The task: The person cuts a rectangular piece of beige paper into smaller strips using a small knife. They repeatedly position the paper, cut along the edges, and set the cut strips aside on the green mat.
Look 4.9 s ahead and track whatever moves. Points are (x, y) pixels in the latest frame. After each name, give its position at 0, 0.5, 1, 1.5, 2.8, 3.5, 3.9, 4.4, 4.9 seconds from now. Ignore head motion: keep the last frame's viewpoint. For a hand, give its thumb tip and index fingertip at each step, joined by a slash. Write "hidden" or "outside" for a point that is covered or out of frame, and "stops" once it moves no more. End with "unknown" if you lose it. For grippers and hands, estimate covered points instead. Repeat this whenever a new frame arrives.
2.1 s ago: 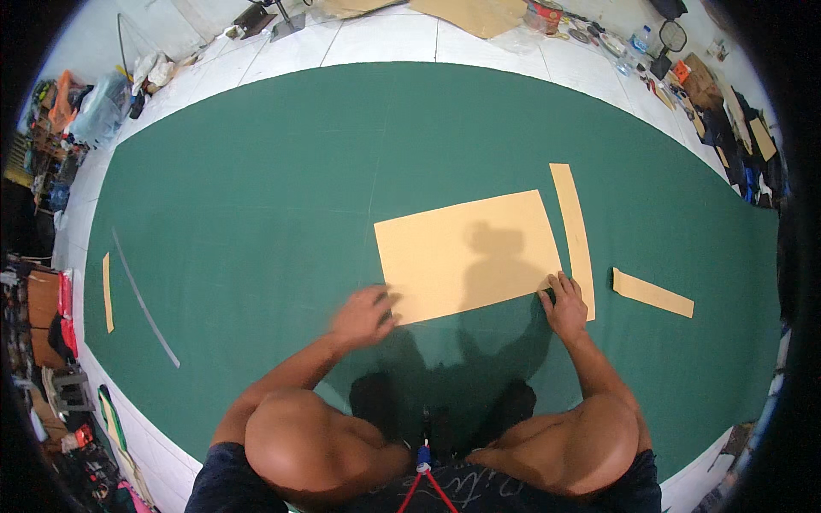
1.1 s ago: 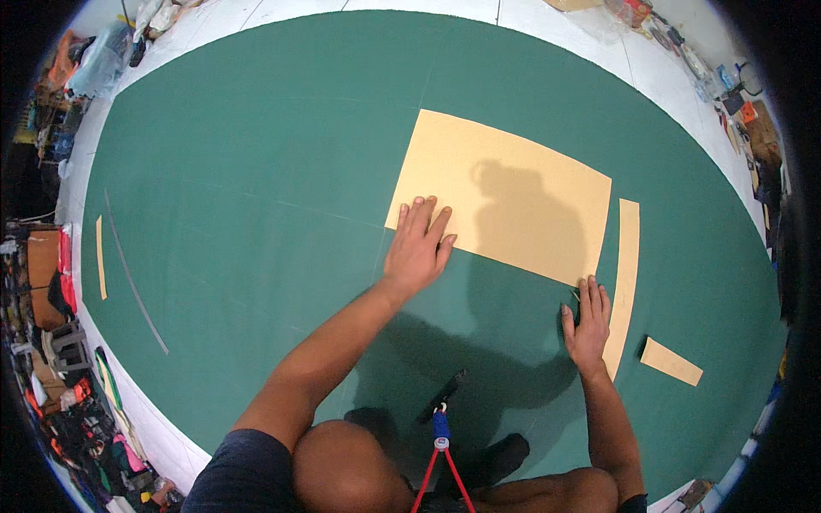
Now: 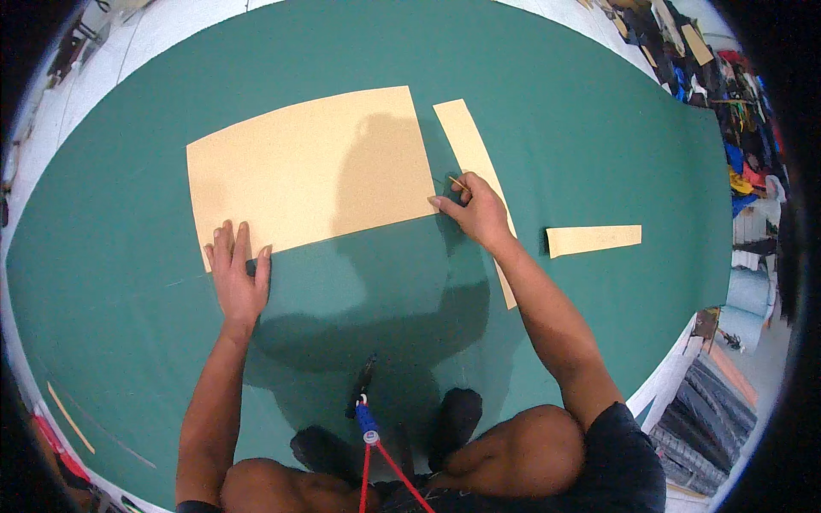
thin pencil-like hand tool: (458, 183) (461, 185) (464, 188) (478, 189) hidden (458, 188) (456, 185) (459, 186) (469, 189)
left hand: (264, 251)/(243, 224) (263, 252)/(242, 225) (275, 249)/(251, 224) (284, 245)/(261, 219) (285, 245)/(263, 219) (266, 251)/(248, 225) (266, 249)/(246, 223) (271, 251)/(250, 225) (280, 250)/(258, 224)
right hand: (434, 203)/(459, 195) (434, 207)/(459, 193) (444, 206)/(458, 183) (459, 202)/(468, 179) (458, 202)/(467, 178) (437, 206)/(450, 185) (437, 202)/(448, 179) (440, 203)/(450, 181) (451, 205)/(460, 181)

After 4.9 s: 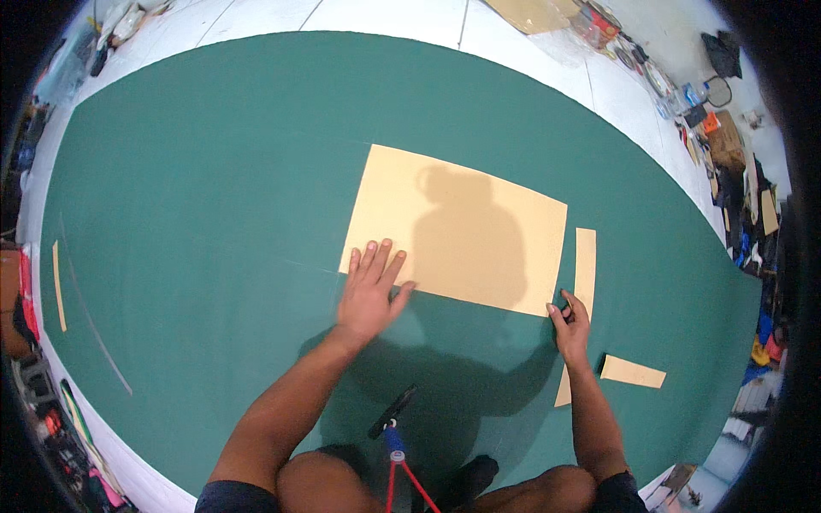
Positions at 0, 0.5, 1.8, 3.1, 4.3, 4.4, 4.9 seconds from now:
thin pencil-like hand tool: (568, 303) hidden hidden (473, 164) (573, 208) (570, 207) hidden
left hand: (409, 285)/(401, 253) (416, 284)/(407, 253) (414, 289)/(405, 256) (412, 290)/(404, 256) (396, 288)/(388, 255) (395, 287)/(389, 255) (390, 284)/(385, 251)
right hand: (550, 309)/(563, 293) (556, 307)/(567, 292) (488, 157)/(481, 168) (470, 162)/(470, 160) (572, 204)/(569, 205) (569, 206)/(568, 207) (557, 274)/(557, 267)

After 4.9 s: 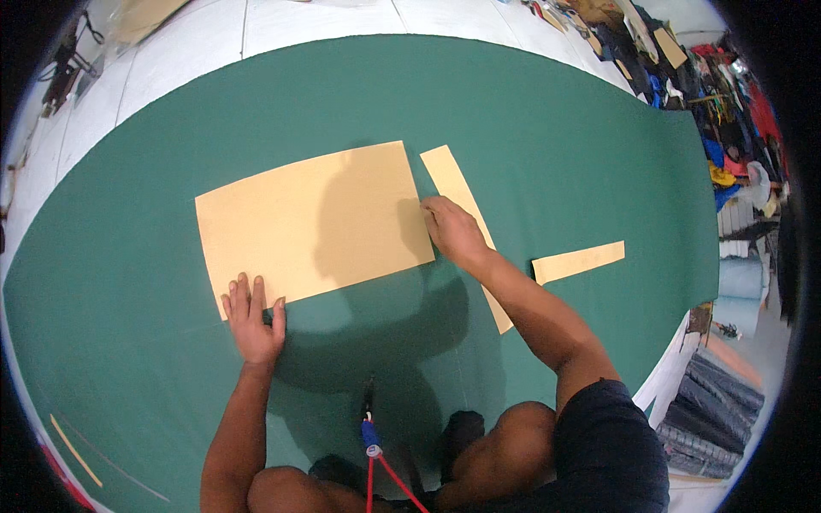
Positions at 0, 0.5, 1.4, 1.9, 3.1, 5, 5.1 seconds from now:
large beige rectangular paper sheet: (314, 226) (313, 224) hidden hidden (320, 172) (284, 116) (280, 114)
long beige paper strip: (473, 223) (473, 223) (473, 223) (473, 223) (525, 238) (461, 166) (461, 166)
thin pencil-like hand tool: hidden hidden (442, 247) hidden hidden (393, 146) (392, 148)
right hand: (427, 212)/(426, 203) (425, 225)/(423, 215) (438, 253)/(436, 248) (407, 151)/(408, 151) (469, 219)/(470, 207) (374, 163)/(378, 141) (375, 157)/(378, 139)

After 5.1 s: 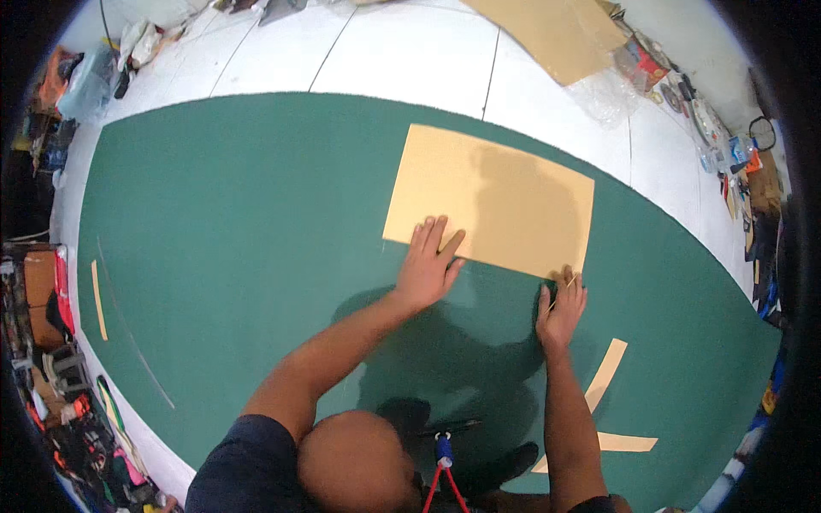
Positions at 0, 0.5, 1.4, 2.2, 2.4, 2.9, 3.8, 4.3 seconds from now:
thin pencil-like hand tool: (562, 292) (570, 293) (599, 292) stops
left hand: (462, 263)/(462, 233) (461, 264)/(460, 237) (440, 249)/(437, 222) (452, 253)/(449, 224) (453, 255)/(448, 226) (456, 254)/(452, 226) (457, 255)/(452, 227) (447, 251)/(442, 225)
right hand: (545, 291)/(556, 275) (553, 290)/(561, 279) (570, 281)/(599, 276) (577, 288)/(605, 281) (578, 285)/(606, 279) (582, 284)/(609, 277) (583, 285)/(609, 278) (576, 282)/(605, 276)

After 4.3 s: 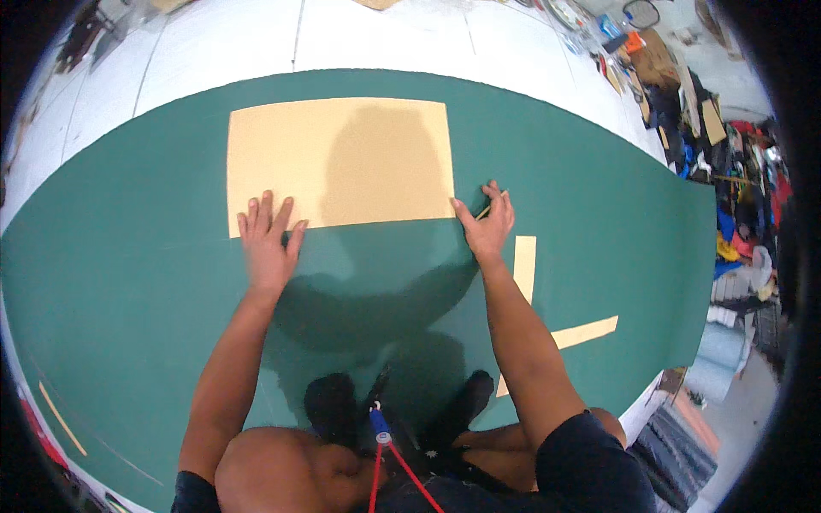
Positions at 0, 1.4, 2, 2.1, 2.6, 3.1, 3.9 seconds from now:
thin pencil-like hand tool: (491, 205) (490, 205) (501, 200) (468, 180) (259, 94) (253, 99) (309, 97)
left hand: (304, 224)/(290, 200) (302, 226)/(289, 199) (310, 227)/(291, 176) (311, 227)/(292, 172) stops
right hand: (456, 204)/(486, 188) (454, 205)/(485, 188) (466, 191)/(498, 176) (462, 166)/(483, 154) (250, 99)/(253, 101) (242, 104)/(246, 106) (303, 101)/(306, 98)

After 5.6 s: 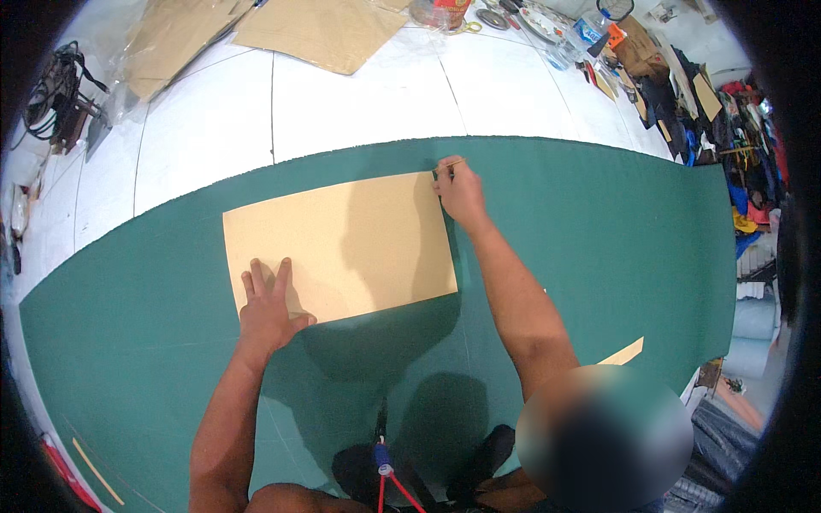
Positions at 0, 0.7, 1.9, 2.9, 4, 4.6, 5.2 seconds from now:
large beige rectangular paper sheet: (340, 251) (340, 245) (340, 240) (331, 279) (287, 292) (270, 463) hidden
long beige paper strip: (543, 316) (543, 316) (543, 316) (521, 342) (622, 346) (643, 371) (643, 371)
beige paper strip with curled end: (620, 357) (620, 357) (620, 357) (620, 357) (650, 329) (656, 326) (656, 326)
thin pencil-like hand tool: (448, 165) hidden hidden (539, 368) hidden hidden hidden
left hand: (309, 323)/(284, 259) (307, 320)/(279, 254) (301, 315)/(277, 250) (304, 357)/(273, 326) (242, 365)/(226, 353) outside unknown
right hand: (439, 167)/(441, 166) (439, 185)/(437, 175) (458, 284)/(457, 276) (511, 391)/(534, 367) (613, 365)/(629, 366) (551, 467)/(552, 453) outside

